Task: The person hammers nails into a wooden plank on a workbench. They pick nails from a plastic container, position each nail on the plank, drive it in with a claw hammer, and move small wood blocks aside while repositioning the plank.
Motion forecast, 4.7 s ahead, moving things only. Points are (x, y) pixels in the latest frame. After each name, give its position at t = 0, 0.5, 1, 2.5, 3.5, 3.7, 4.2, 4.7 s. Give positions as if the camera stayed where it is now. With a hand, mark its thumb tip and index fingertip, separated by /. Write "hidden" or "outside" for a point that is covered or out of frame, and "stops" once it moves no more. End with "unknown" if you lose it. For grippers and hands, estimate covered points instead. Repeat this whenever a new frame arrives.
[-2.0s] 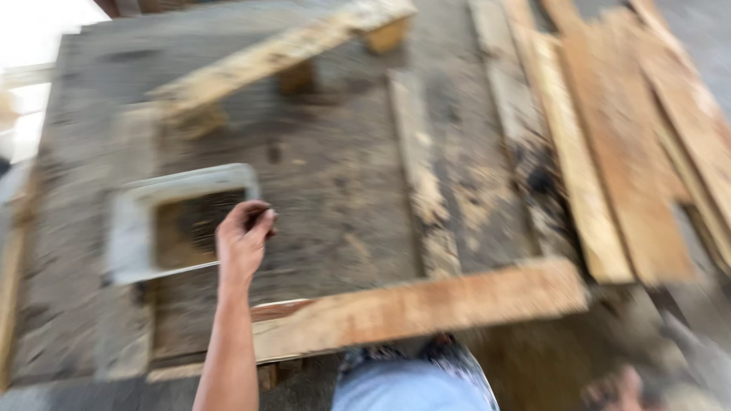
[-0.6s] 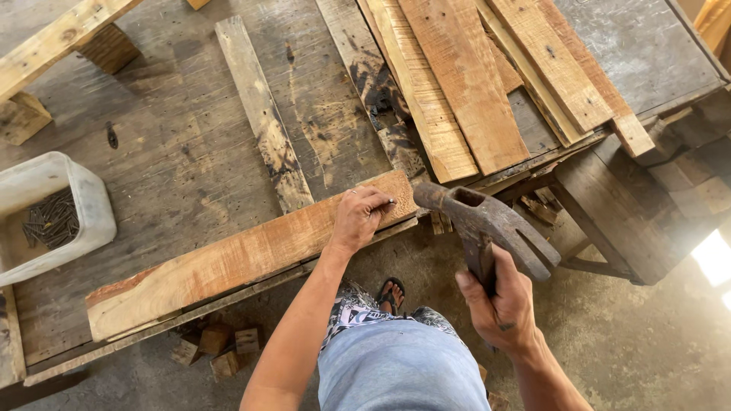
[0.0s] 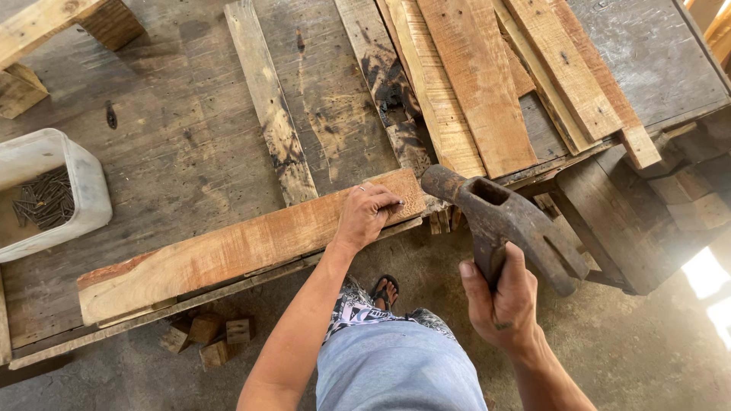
claw hammer: (496, 237) (482, 267) (490, 314) (462, 284) (435, 259) (444, 264) (447, 270) (449, 275)
long plank with reddish edge: (251, 248) (251, 248) (259, 248) (285, 241) (285, 235) (285, 235) (272, 245) (273, 243)
left hand: (399, 208)/(398, 204) (400, 231)/(390, 177) (373, 236)/(364, 181) (367, 240)/(349, 185) (367, 240)/(350, 186) (371, 241)/(352, 185) (373, 243)/(357, 185) (375, 242)/(359, 183)
right hand: (462, 261)/(478, 242) (468, 275)/(469, 263) (475, 314)/(477, 307) (456, 283)/(449, 276) (429, 260)/(424, 255) (437, 263)/(432, 257) (436, 267)/(434, 269) (440, 271)/(435, 266)

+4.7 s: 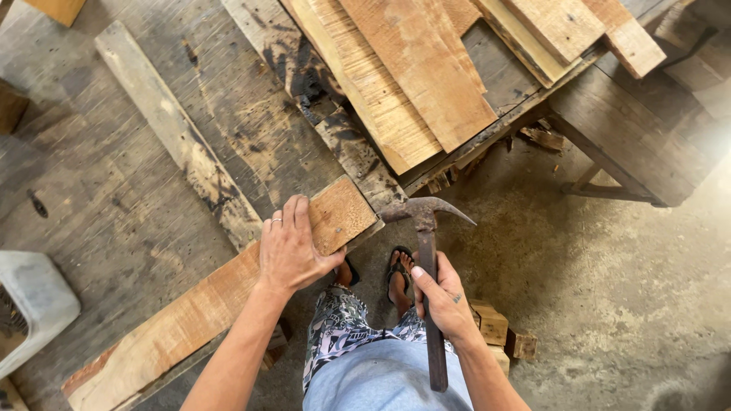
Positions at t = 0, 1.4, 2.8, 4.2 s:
claw hammer: (428, 268) (452, 272) (433, 278) (440, 252)
long plank with reddish edge: (223, 300) (218, 304) (244, 282) (208, 311)
left hand: (340, 255)/(301, 198) (351, 254)/(310, 198) (333, 262)/(295, 203) (355, 245)/(314, 191)
right hand: (416, 269)/(413, 261) (437, 283)/(438, 268) (420, 283)/(419, 278) (429, 279)/(433, 255)

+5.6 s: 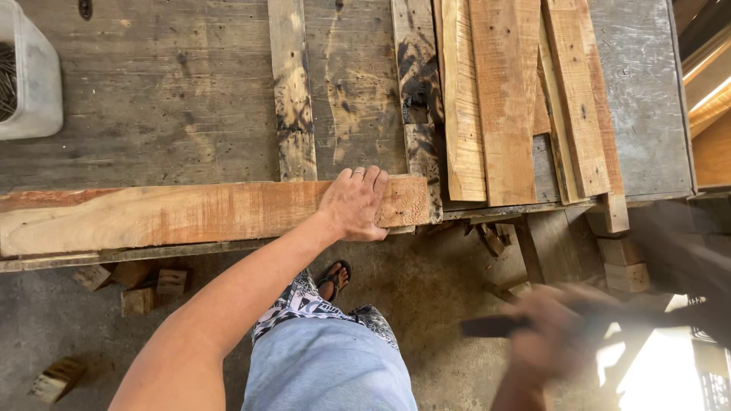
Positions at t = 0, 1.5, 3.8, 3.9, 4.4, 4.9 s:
claw hammer: (628, 303) (449, 247) (307, 311) (300, 314) (219, 342) (159, 324)
long plank with reddish edge: (215, 213) (215, 206) (287, 208) stops
steel nail: hidden hidden outside outside (41, 189) (82, 202)
left hand: (382, 232)/(375, 175) (385, 234)/(378, 174) (10, 65)/(8, 55) outside (46, 197)/(51, 180) (87, 204)/(104, 201)
right hand: (548, 307)/(565, 296) (424, 264)/(438, 266) (290, 308)/(296, 316) (278, 306)/(284, 313) (194, 349)/(205, 352) (132, 345)/(158, 346)

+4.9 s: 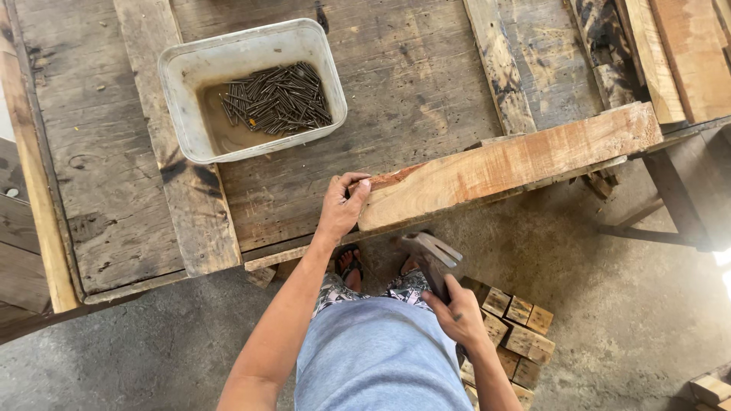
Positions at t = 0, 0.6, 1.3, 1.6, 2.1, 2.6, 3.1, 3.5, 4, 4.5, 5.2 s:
claw hammer: (435, 274) (459, 261) (446, 260) (443, 257) (443, 255) (482, 292) (497, 293) (494, 283) (479, 283) (513, 281) (474, 263)
steel nail: (358, 183) hidden hidden hidden hidden hidden (314, 183) (356, 196) (379, 209) stops
left hand: (368, 182)/(368, 180) (365, 178)/(368, 176) (363, 177)/(364, 181) (363, 177)/(361, 184) (368, 180)/(365, 182) (369, 189)/(369, 181) (320, 184)/(323, 180) (372, 202)/(374, 192) (386, 211)/(387, 199) (387, 215)/(390, 206) (370, 180)/(369, 163)
right hand: (423, 293)/(438, 293) (451, 253)/(453, 262) (440, 237)/(439, 245) (437, 233)/(436, 241) (436, 233)/(433, 241) (472, 297)/(472, 303) (483, 312)/(484, 313) (481, 302)/(482, 304) (463, 299)/(466, 297) (468, 290)/(481, 279) (455, 283)/(469, 286)

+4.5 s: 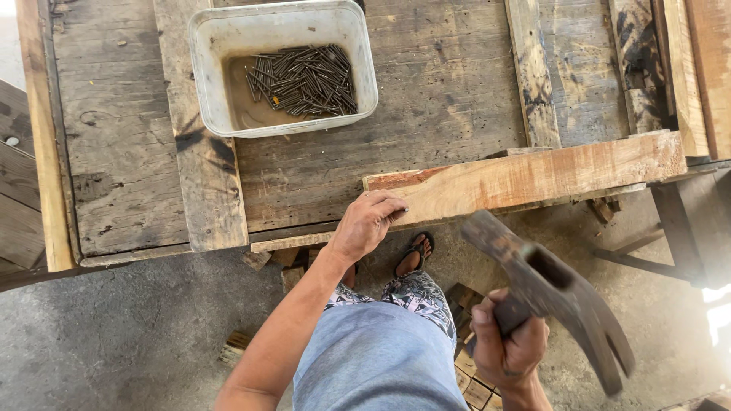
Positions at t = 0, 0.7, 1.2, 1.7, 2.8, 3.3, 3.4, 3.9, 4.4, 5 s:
claw hammer: (525, 299) (484, 275) (459, 258) (461, 252) (490, 290) (485, 297) (484, 298) (481, 295) (472, 300) (474, 304)
small wood block: (370, 203) (370, 203) (370, 203) (370, 203) (370, 203) (374, 206) (373, 207) (371, 207) (369, 219) (369, 219)
left hand: (401, 215)/(405, 206) (388, 177)/(389, 159) (401, 185)/(400, 172) (401, 186)/(400, 173) (391, 232)/(373, 157) (388, 232)/(382, 169) (389, 231)/(383, 169) (390, 230)/(381, 169) (396, 203)/(386, 169) (407, 179)/(404, 173)
right hand: (478, 302)/(492, 293) (462, 293)/(476, 297) (451, 284)/(465, 278) (462, 285)/(477, 283) (471, 299)/(477, 306) (470, 307)/(472, 311) (468, 308)/(472, 315) (466, 304)/(470, 312) (457, 306)/(460, 310) (459, 313)/(463, 316)

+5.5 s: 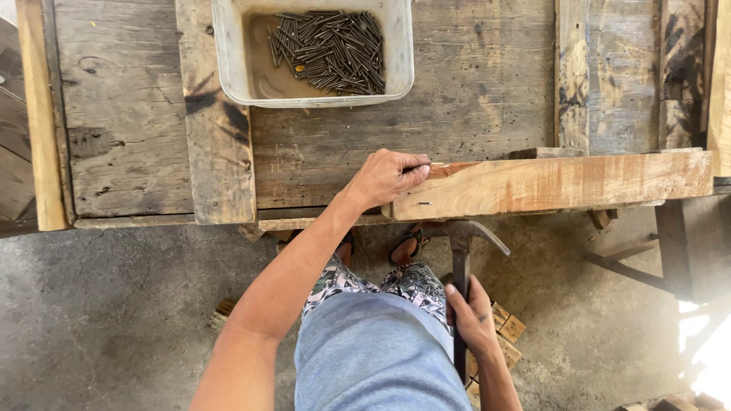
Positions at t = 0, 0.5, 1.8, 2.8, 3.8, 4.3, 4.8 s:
claw hammer: (460, 280) (455, 287) (467, 292) (468, 280) (486, 296) (464, 295) (459, 286)
long plank with reddish edge: (553, 184) (553, 182) (541, 186) (541, 185) (531, 185) (551, 185) (550, 186)
right hand: (449, 285)/(451, 290) (452, 285)/(442, 289) (457, 298)/(456, 301) (461, 282)/(455, 286) (477, 300)/(474, 304) (457, 294)/(449, 299) (457, 277)/(446, 285)

